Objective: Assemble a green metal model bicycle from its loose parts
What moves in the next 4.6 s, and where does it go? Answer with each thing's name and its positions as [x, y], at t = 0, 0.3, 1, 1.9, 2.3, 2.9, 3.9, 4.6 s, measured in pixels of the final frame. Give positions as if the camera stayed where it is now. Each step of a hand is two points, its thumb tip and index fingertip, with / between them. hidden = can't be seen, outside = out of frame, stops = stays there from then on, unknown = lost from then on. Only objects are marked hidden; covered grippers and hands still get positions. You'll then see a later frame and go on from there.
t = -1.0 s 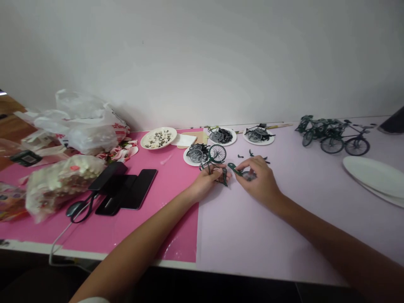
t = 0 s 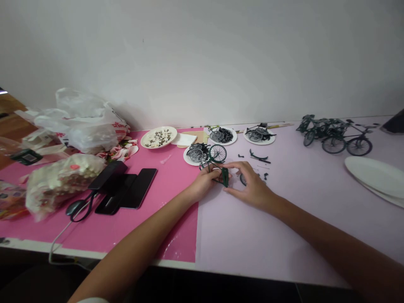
left hand: [225, 171]/[225, 168] [224, 171]/[224, 167] [225, 172]/[226, 170] [232, 178]/[226, 173] [233, 180]/[226, 172] [232, 181]/[227, 173] [233, 181]/[230, 176] [234, 181]/[229, 176]
right hand: [227, 186]/[224, 167] [226, 187]/[223, 170] [228, 186]/[223, 172] [227, 185]/[224, 172] [238, 171]/[235, 165] [254, 157]/[249, 159] [256, 171]/[259, 177] [254, 172]/[257, 178]

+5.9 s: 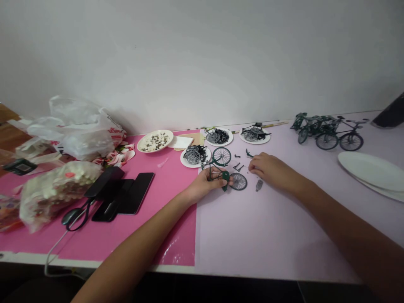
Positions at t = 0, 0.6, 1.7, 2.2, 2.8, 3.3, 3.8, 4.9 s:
right hand: [250, 170]/[251, 174] [246, 170]/[247, 175] [245, 170]/[247, 175] [245, 167]/[246, 172] [230, 177]/[230, 182] [230, 179]/[229, 184] [231, 181]/[226, 185] [229, 183]/[225, 183]

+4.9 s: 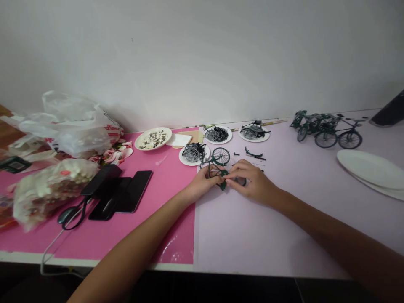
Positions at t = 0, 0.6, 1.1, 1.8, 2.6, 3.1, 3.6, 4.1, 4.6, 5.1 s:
small screwdriver: [258, 156] [258, 155] [259, 155] [255, 153] [241, 172] [234, 173] stops
right hand: [228, 181]/[224, 181] [243, 161]/[241, 165] [262, 153]/[264, 159] [257, 153]/[257, 155] [234, 172]/[230, 174] [239, 173]/[228, 178] stops

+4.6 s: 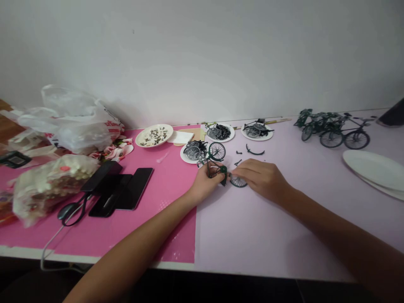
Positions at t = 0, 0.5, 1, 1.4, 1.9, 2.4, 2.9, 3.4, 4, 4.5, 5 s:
small screwdriver: [238, 173] [238, 172] [241, 168] [239, 173] [243, 171] [243, 185] [241, 192] [242, 187] [243, 184] [242, 187] [243, 190]
left hand: [226, 176]/[222, 167] [225, 175]/[222, 166] [228, 175]/[223, 165] [231, 176]/[223, 167] [230, 175]/[221, 165] [227, 172]/[218, 164] [227, 172]/[219, 164] [228, 174]/[220, 164] [232, 180]/[227, 168] stops
right hand: [241, 172]/[232, 177] [241, 172]/[232, 177] [234, 175]/[227, 163] [227, 184]/[221, 163] [234, 172]/[231, 169] [238, 189]/[235, 192] [238, 195]/[236, 198] [234, 182]/[230, 182] [234, 175]/[231, 178] [235, 177]/[230, 180] [236, 177]/[230, 182]

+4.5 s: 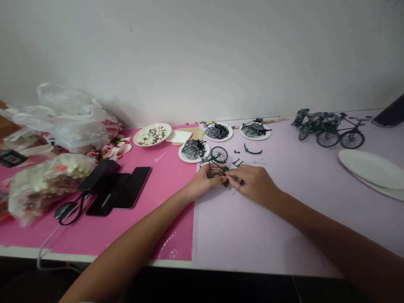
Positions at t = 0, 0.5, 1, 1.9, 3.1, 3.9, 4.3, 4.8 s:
small screwdriver: [239, 186] [241, 188] [241, 189] [241, 189] [235, 168] [237, 175] stops
left hand: [230, 180]/[226, 168] [229, 178]/[224, 167] [229, 178]/[224, 168] [228, 177]/[224, 167] [223, 173]/[219, 165] [224, 176]/[222, 168] stops

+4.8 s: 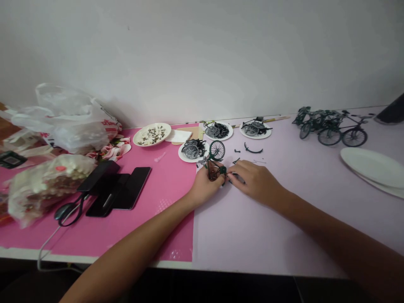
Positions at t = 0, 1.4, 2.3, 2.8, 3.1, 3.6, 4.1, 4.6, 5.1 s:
left hand: [225, 176]/[222, 168] [224, 176]/[220, 166] [224, 176]/[220, 166] [225, 177]/[221, 167] [225, 177]/[222, 168] [226, 177]/[221, 167] [226, 177]/[220, 167] [226, 177]/[220, 167] [216, 164]/[221, 164]
right hand: [231, 174]/[229, 176] [233, 174]/[233, 175] [233, 175]/[235, 175] [230, 173]/[238, 176] stops

